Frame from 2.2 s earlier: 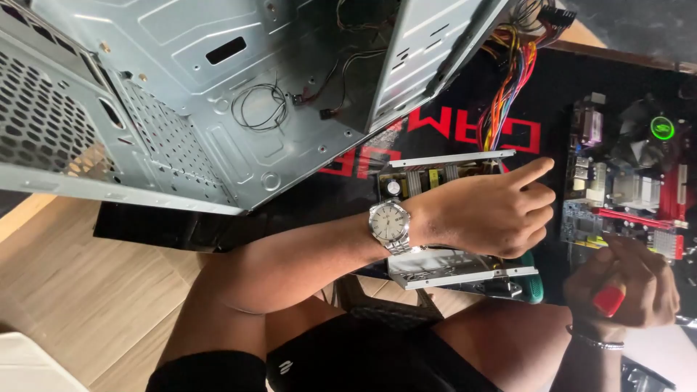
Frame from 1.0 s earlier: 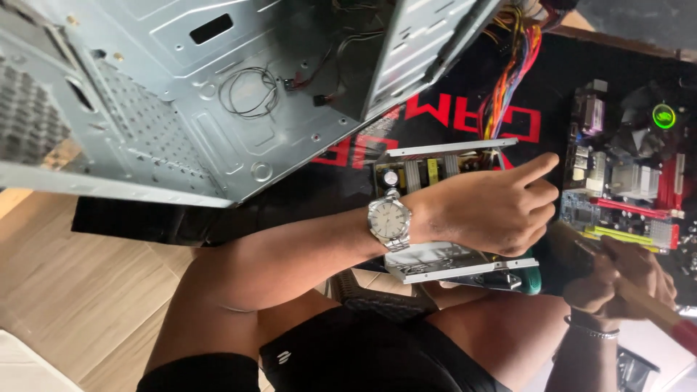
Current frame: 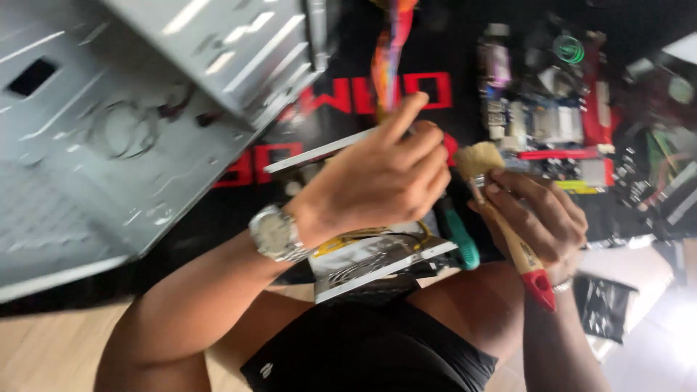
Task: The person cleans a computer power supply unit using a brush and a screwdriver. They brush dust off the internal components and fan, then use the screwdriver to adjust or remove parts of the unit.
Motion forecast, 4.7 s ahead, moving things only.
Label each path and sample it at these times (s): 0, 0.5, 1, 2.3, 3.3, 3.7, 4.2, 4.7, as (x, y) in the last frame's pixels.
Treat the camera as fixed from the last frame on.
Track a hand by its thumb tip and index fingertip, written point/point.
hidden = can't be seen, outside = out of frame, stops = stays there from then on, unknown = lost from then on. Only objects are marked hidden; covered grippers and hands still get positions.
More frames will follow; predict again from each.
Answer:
wooden paintbrush with red tip: (503, 221) (484, 212) (476, 198) (476, 187) (526, 200) (309, 269) (307, 264) (295, 265)
open power supply unit with cables: (362, 218) (362, 218) (362, 218) (362, 218) (334, 226) (324, 225) (324, 222) (332, 222)
left hand: (442, 158)/(419, 169) (444, 165)/(424, 167) (430, 120)/(425, 136) (350, 346)/(319, 243) (278, 272)/(268, 205) (298, 301)/(263, 199) (304, 277)/(262, 196) (305, 281)/(277, 201)
right hand: (472, 202)/(487, 191) (458, 177)/(461, 177) (490, 267)/(513, 234) (484, 265)/(483, 238) (533, 203)/(540, 178) (305, 282)/(322, 285) (309, 282)/(324, 276) (287, 287)/(280, 272)

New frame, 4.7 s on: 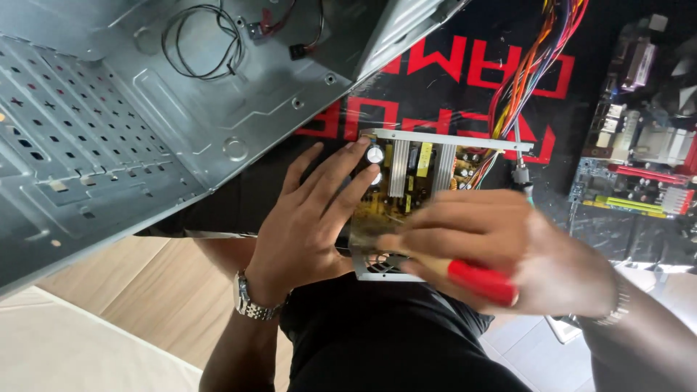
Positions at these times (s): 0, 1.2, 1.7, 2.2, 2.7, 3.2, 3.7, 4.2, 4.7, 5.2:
wooden paintbrush with red tip: (430, 259) (533, 236) (552, 220) (583, 224) (551, 205) (540, 186) (518, 239) (452, 173) (679, 205) (556, 196)
open power supply unit with cables: (427, 201) (429, 204) (436, 206) (437, 202) (441, 202) (440, 208) (435, 207) (433, 212) (438, 209) (476, 223)
left hand: (392, 256)/(376, 169) (398, 250)/(382, 165) (412, 261)/(392, 163) (415, 262)/(393, 164) (420, 268)/(399, 163) (414, 270)/(398, 168) (407, 270)/(375, 162) (411, 274)/(364, 166) (411, 277)/(367, 171) (447, 294)/(401, 138)
right hand: (392, 268)/(390, 253) (507, 227)/(516, 233) (529, 189)/(531, 202) (554, 234)/(551, 200) (544, 189)/(548, 195) (513, 166)/(545, 191) (476, 226)/(521, 263) (419, 183)/(462, 222) (696, 217)/(693, 187) (563, 236)/(581, 222)

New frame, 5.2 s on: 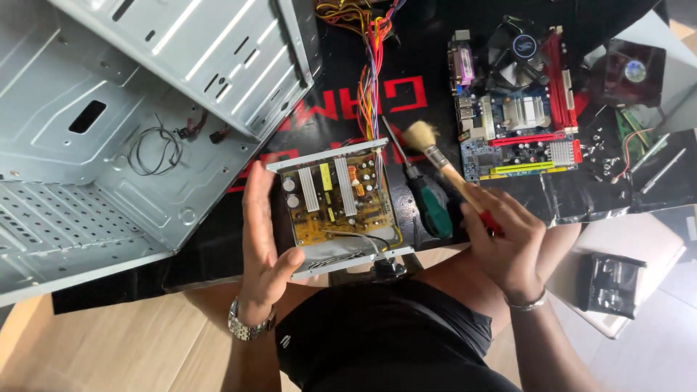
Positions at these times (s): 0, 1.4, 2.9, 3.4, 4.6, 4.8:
wooden paintbrush with red tip: (453, 177) (428, 151) stops
green-handled screwdriver: (415, 181) (477, 208) (387, 208) (451, 230) (389, 206) (403, 207)
open power supply unit with cables: (340, 209) (348, 209) (345, 215) (345, 216) (349, 219) (350, 223)
left hand: (307, 261)/(255, 164) (272, 238)/(269, 176) (284, 233)/(266, 181) (285, 229)/(266, 181) (297, 224)/(266, 182) (294, 225)/(260, 185)
right hand: (459, 207)/(466, 190) (541, 250)/(577, 218) (447, 255)/(459, 218) (495, 256)/(505, 230) (451, 234)/(417, 206) (433, 226)/(447, 206)

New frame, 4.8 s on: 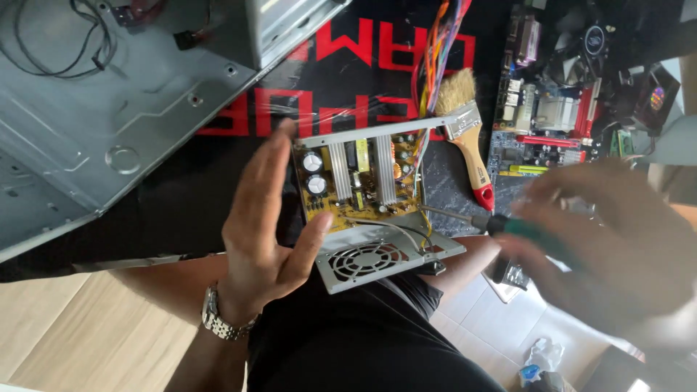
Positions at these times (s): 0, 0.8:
green-handled screwdriver: (501, 224) (519, 237)
left hand: (324, 213)/(286, 149) (519, 261)/(551, 238)
right hand: (503, 243)/(521, 221) (557, 270)/(607, 246)

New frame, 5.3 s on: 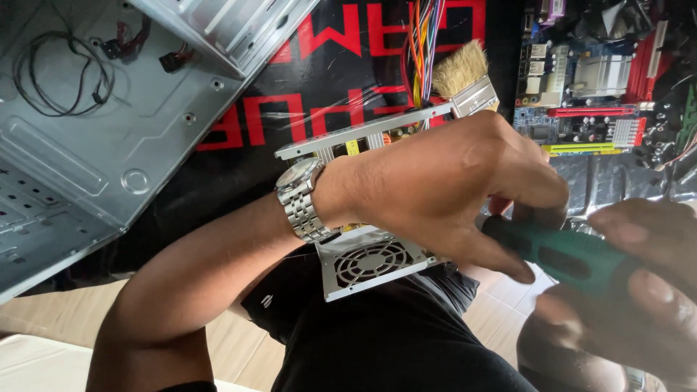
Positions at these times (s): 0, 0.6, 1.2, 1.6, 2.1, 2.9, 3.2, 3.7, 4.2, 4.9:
green-handled screwdriver: (510, 232) (513, 232) (508, 240) (511, 249) (511, 248) (512, 243) (518, 247) (524, 248) (536, 239) (541, 183)
left hand: (537, 284)/(517, 236) (534, 273)/(546, 230) (518, 274)/(517, 251) (514, 279)/(520, 262) (524, 283)/(501, 257) (538, 295)/(516, 252) (537, 297)/(540, 255) (542, 288)/(560, 256) (555, 281)/(568, 240) (605, 253)/(615, 195)
right hand: (618, 281)/(618, 232) (602, 293)/(622, 250) (566, 322)/(611, 298) (550, 332)/(585, 311) (553, 329)/(601, 301) (576, 315)/(592, 276) (554, 303)/(629, 273) (555, 301)/(632, 269) (572, 265)/(645, 268) (493, 212)/(506, 217)

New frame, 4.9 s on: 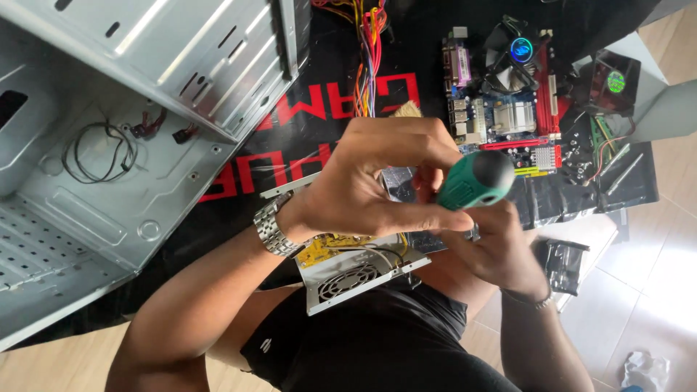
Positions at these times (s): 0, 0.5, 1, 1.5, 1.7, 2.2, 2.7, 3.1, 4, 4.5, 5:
green-handled screwdriver: (452, 194) (454, 180) (470, 216) (488, 331) (535, 368) (507, 309) (562, 275) (476, 291) (468, 274) (467, 272) (460, 283)
open power supply unit with cables: (343, 236) (343, 236) (343, 236) (343, 236) (343, 236) (349, 215) (368, 207) (393, 210) stops
left hand: (470, 227)/(465, 189) (480, 215)/(467, 179) (480, 233)/(475, 191) (482, 358)/(497, 322) outside/(556, 362) (305, 190)/(283, 192) (305, 232)/(302, 267) (357, 250)/(334, 232) (401, 262)/(401, 261) (403, 261)/(404, 259) (403, 265)/(401, 264)
right hand: (437, 225)/(449, 229) (433, 227)/(430, 223) (581, 178)/(578, 176) (536, 251)/(575, 228) (510, 347)/(524, 324) (480, 300)/(660, 342) (562, 275)/(569, 253) (464, 306)/(539, 291) (456, 308)/(538, 280) (446, 292)/(540, 279) (472, 304)/(526, 288)

